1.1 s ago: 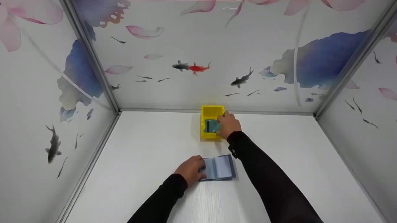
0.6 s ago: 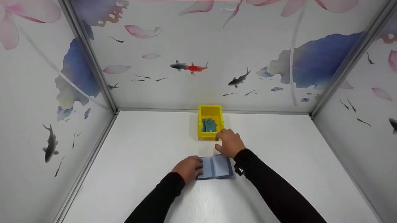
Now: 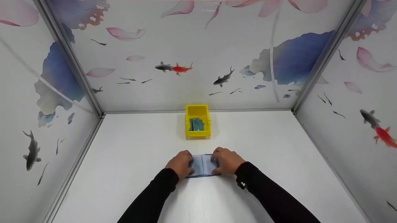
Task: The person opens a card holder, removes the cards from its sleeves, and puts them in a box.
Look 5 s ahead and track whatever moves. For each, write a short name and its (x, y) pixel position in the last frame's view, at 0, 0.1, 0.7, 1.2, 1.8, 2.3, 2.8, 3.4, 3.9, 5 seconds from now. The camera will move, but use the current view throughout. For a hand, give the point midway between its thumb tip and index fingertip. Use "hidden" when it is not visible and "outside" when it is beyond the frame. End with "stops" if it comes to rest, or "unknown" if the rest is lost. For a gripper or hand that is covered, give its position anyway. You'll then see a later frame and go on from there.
teal card with dark stripe: hidden hidden hidden hidden hidden hidden (197, 166) (197, 166) (204, 165) (203, 124)
left hand: (197, 167) (198, 167) (205, 167) (204, 160) (207, 171) (206, 171) (196, 168) stops
right hand: (214, 167) (214, 166) (214, 164) (213, 162) (216, 170) (206, 167) (202, 166) (202, 166) (208, 165) (206, 126)

